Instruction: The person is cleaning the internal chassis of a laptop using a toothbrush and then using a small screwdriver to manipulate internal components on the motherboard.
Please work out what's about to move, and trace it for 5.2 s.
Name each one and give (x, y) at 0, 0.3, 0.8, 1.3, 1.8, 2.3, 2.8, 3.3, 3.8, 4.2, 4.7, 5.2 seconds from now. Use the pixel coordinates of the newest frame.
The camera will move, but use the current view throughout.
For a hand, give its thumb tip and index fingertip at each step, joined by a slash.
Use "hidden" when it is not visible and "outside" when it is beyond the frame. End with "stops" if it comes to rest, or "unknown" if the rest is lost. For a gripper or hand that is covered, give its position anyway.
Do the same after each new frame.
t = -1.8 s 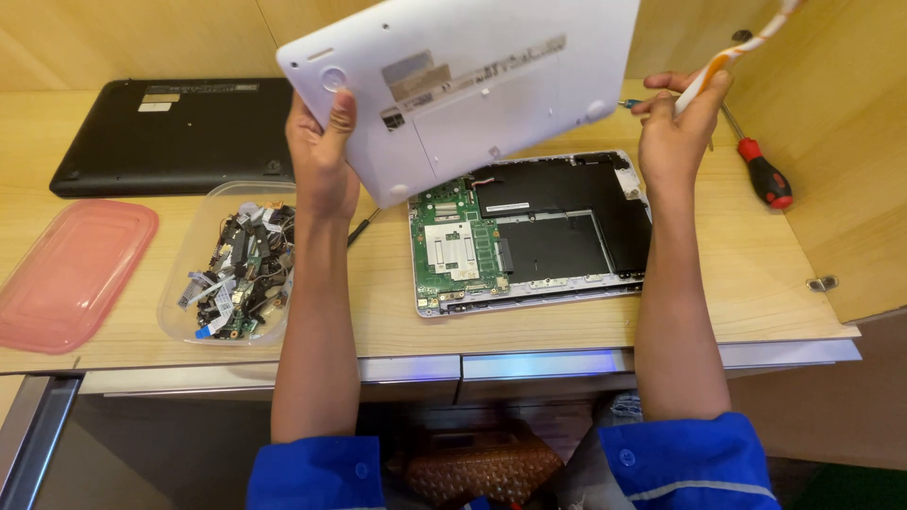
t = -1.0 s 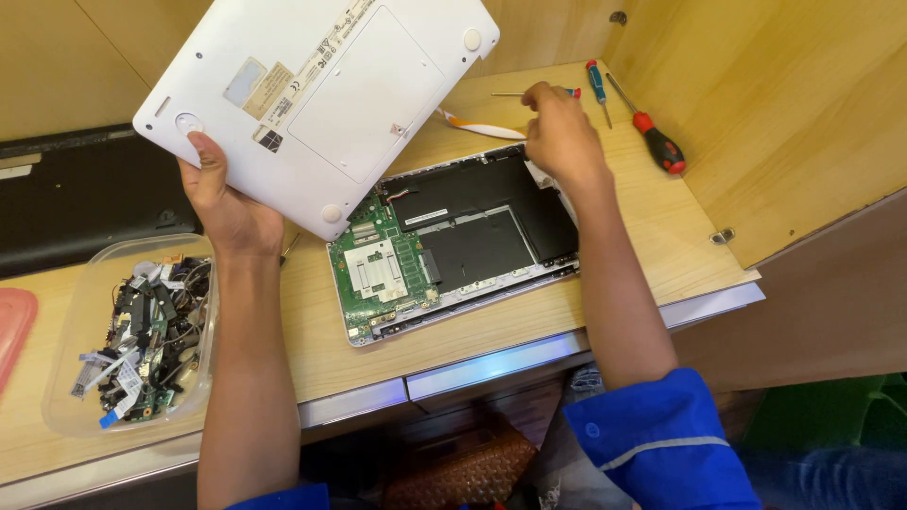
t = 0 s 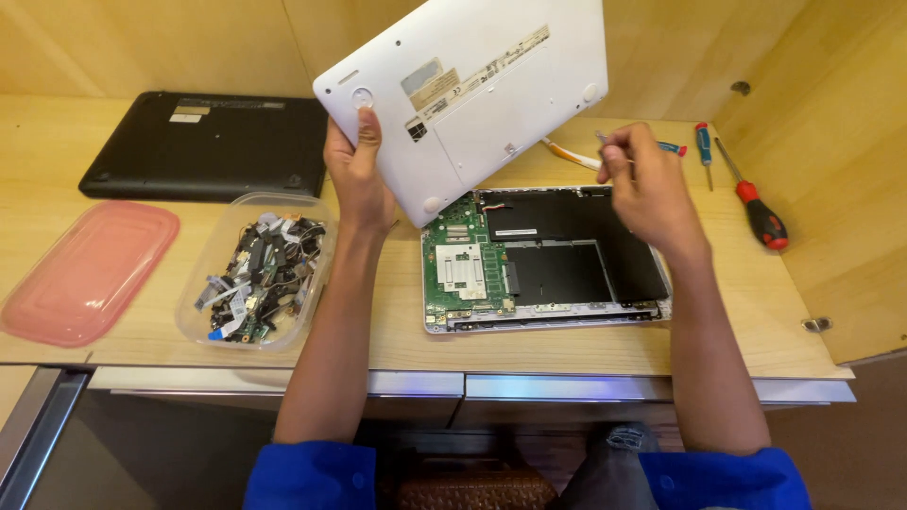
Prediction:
white laptop bottom cover: (468, 96) (473, 81) (458, 66) (460, 68) (468, 65) (479, 70) (464, 60) (477, 58) (486, 69) (484, 66) (481, 71) (480, 72)
slim red tool with metal tips: (612, 147) (473, 131) (403, 107) (405, 104) (417, 109) (428, 113) (419, 108) (429, 111) (441, 118) (441, 123) (440, 122) (430, 121)
left hand: (366, 101)/(364, 92) (393, 103)/(391, 97) (383, 110)/(398, 92) (384, 109)/(392, 85) (400, 112)/(394, 84) (393, 118)/(397, 93) (390, 120)/(382, 94) (400, 122)/(392, 98) stops
right hand: (613, 148)/(607, 144) (468, 128)/(454, 121) (413, 102)/(422, 128) (415, 103)/(426, 132) (428, 105)/(455, 142) (440, 109)/(463, 146) (431, 112)/(446, 127) (438, 108)/(462, 127) (445, 127)/(465, 149) (445, 125)/(464, 133) (447, 127)/(474, 158) (439, 131)/(451, 146)

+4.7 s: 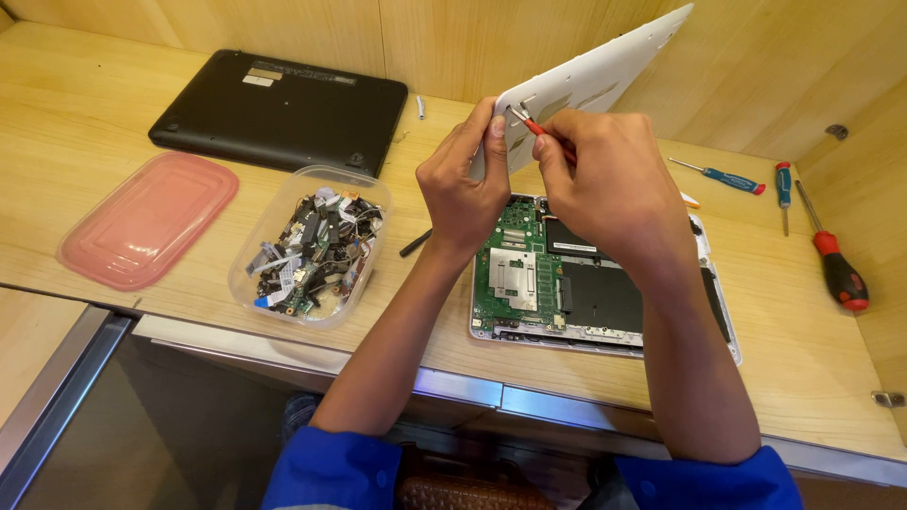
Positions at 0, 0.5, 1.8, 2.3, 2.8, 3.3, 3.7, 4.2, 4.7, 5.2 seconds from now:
white laptop bottom cover: (590, 84) (587, 85) (634, 144) (642, 150) (630, 173) (657, 176) (679, 174) (649, 210) (632, 220) (626, 225)
slim red tool with metal tips: (537, 130) (528, 128) (629, 217) (630, 222) (605, 260) (620, 255) (642, 260) (677, 329) (748, 336) (788, 305)
left hand: (497, 123)/(494, 100) (494, 124)/(491, 98) (589, 200)/(605, 179) (590, 201)/(608, 180) (604, 204)/(613, 215) (605, 213)/(625, 220) (621, 224)/(640, 221) (648, 307)/(656, 298) (619, 343)/(627, 328) (561, 225)/(524, 201)
right hand: (541, 137)/(563, 173) (532, 139)/(540, 157) (631, 213)/(610, 243) (621, 226)/(624, 222) (605, 265)/(590, 282) (611, 259)/(592, 276) (626, 262)/(618, 255) (646, 323)/(639, 315) (719, 335)/(716, 322) (770, 311)/(777, 291)

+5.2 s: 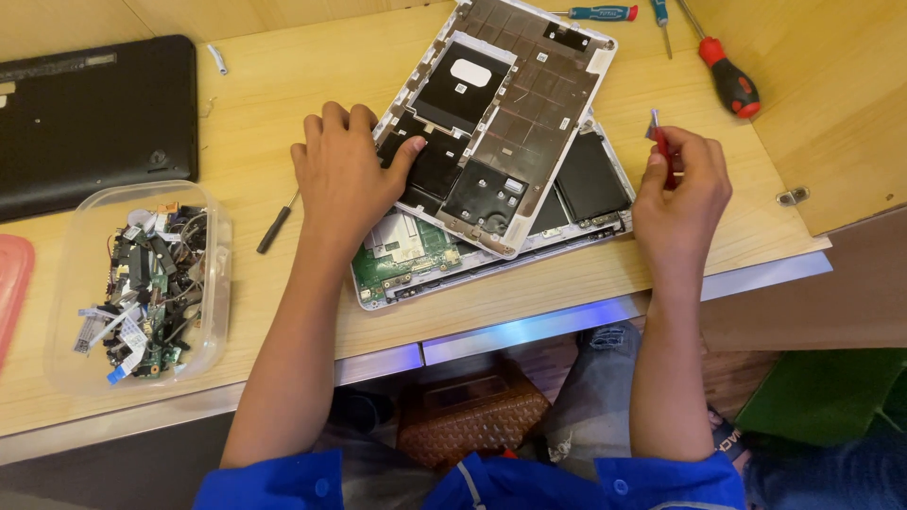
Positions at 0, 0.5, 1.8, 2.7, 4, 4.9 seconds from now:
white laptop bottom cover: (489, 116) (481, 104) outside outside (170, 7) outside
slim red tool with metal tips: (663, 150) (703, 136) (687, 120) stops
small black screwdriver: (278, 224) (278, 224) hidden hidden (420, 123) (431, 108)
left hand: (419, 145)/(369, 132) (365, 104)/(353, 129) (140, 92)/(189, 113) (214, 73)/(248, 107) (326, 91)/(299, 74) (398, 99)/(379, 76)
right hand: (658, 157)/(658, 134) (697, 141)/(699, 118) (316, 186)/(319, 182) (465, 46)/(459, 25) (414, 123)/(395, 114) (426, 84)/(408, 73)

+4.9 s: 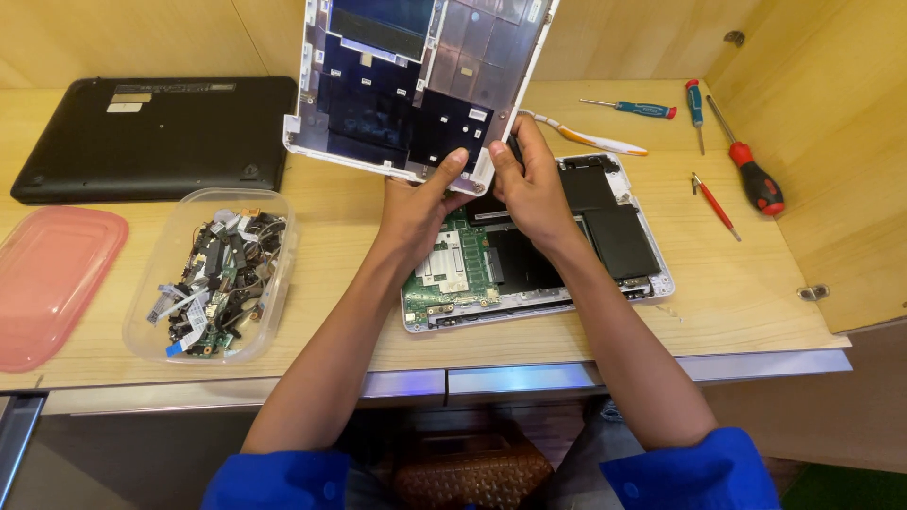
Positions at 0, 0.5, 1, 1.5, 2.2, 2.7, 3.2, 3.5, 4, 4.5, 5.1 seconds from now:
white laptop bottom cover: (418, 64) (418, 70) (350, 59) (347, 63) (460, 82) (434, 85) (389, 73) (421, 73) (482, 50) (516, 50) (455, 38)
small black screwdriver: (498, 163) (503, 157) (441, 185) (447, 181) hidden hidden (513, 148) (536, 139) hidden hidden (507, 153)
left hand: (471, 152)/(457, 132) (469, 149)/(446, 119) (427, 131)/(398, 109) (434, 137)/(410, 117) (466, 154)/(443, 133) (451, 133)/(445, 131) (433, 130)/(428, 118) (450, 137)/(443, 121) (488, 164)/(487, 141) (483, 164)/(470, 134) (429, 132)/(417, 110)
right hand: (495, 144)/(483, 133) (485, 153)/(475, 143) (446, 198)/(438, 199) (452, 191)/(453, 204) (464, 186)/(468, 218) (463, 187)/(475, 212) (483, 150)/(500, 162) (523, 128)/(514, 130) (544, 121)/(543, 115) (526, 132)/(527, 130) (514, 161)/(494, 169)

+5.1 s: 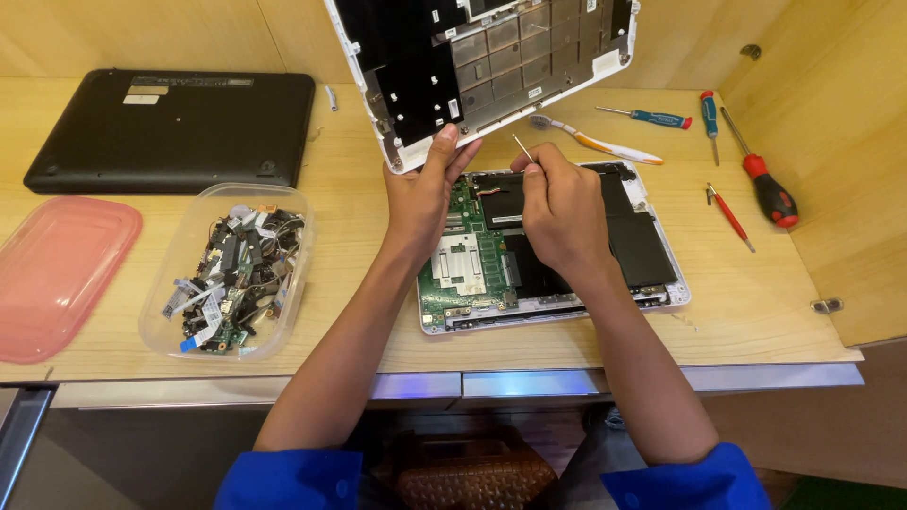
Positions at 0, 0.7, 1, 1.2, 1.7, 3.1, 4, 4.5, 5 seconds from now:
white laptop bottom cover: (482, 42) (520, 59) (535, 57) (535, 58) (531, 60) (580, 83) (495, 59) (475, 46) (393, 74)
small black screwdriver: (530, 159) (505, 168) (504, 168) (505, 169) (504, 169) hidden hidden hidden hidden
left hand: (451, 135)/(439, 112) (474, 147)/(467, 130) (475, 144)/(468, 132) (476, 146)/(468, 133) (471, 146)/(464, 132) (498, 149)/(483, 147) (432, 130)/(421, 130) (477, 140)/(468, 118) (482, 156)/(481, 137)
right hand: (537, 167)/(517, 174) (515, 177)/(511, 174) (514, 176)/(511, 174) (515, 176)/(510, 175) (516, 175)/(511, 177) (514, 172)/(518, 174) (613, 126)/(606, 136) (603, 121)/(603, 145) (553, 130)/(551, 141)

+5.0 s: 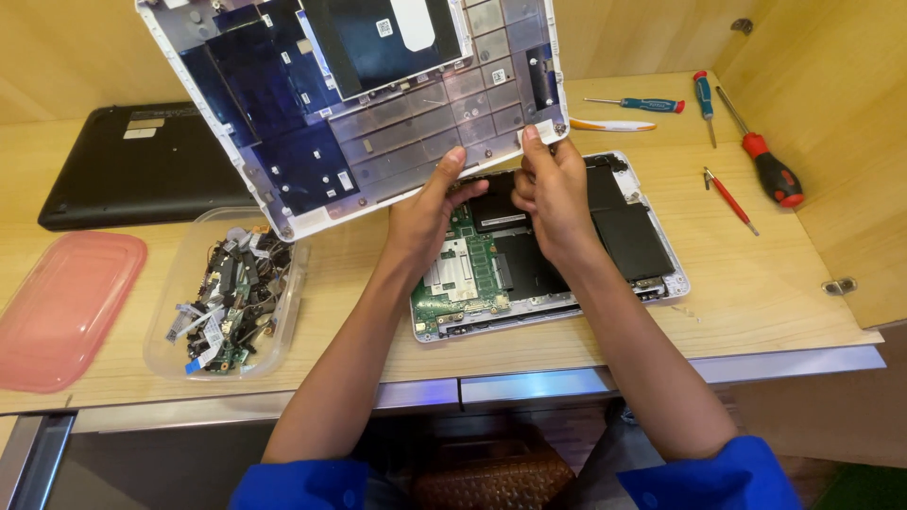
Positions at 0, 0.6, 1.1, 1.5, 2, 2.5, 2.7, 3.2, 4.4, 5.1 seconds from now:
white laptop bottom cover: (366, 88) (293, 80) (331, 89) (334, 95) (321, 92) (284, 94) (217, 117) (164, 153) (312, 104) (317, 83)
small black screwdriver: hidden (488, 169) (493, 161) (493, 168) (493, 169) (508, 150) (565, 131) (581, 131) (481, 165) (463, 147)
left hand: (461, 160)/(460, 142) (402, 147)/(415, 198) (415, 137)/(441, 147) (424, 150)/(436, 144) (423, 157)/(420, 139) (409, 129)/(415, 133) (358, 114)/(352, 102) (304, 115)/(311, 104) (407, 133)/(419, 137) (401, 145)/(386, 132)
right hand: (530, 129)/(529, 139) (513, 169)/(493, 170) (500, 167)/(497, 172) (492, 169)/(493, 179) (494, 170)/(491, 178) (511, 153)/(514, 161) (564, 128)/(562, 133) (570, 139)/(570, 132) (486, 174)/(476, 159) (468, 154)/(462, 156)

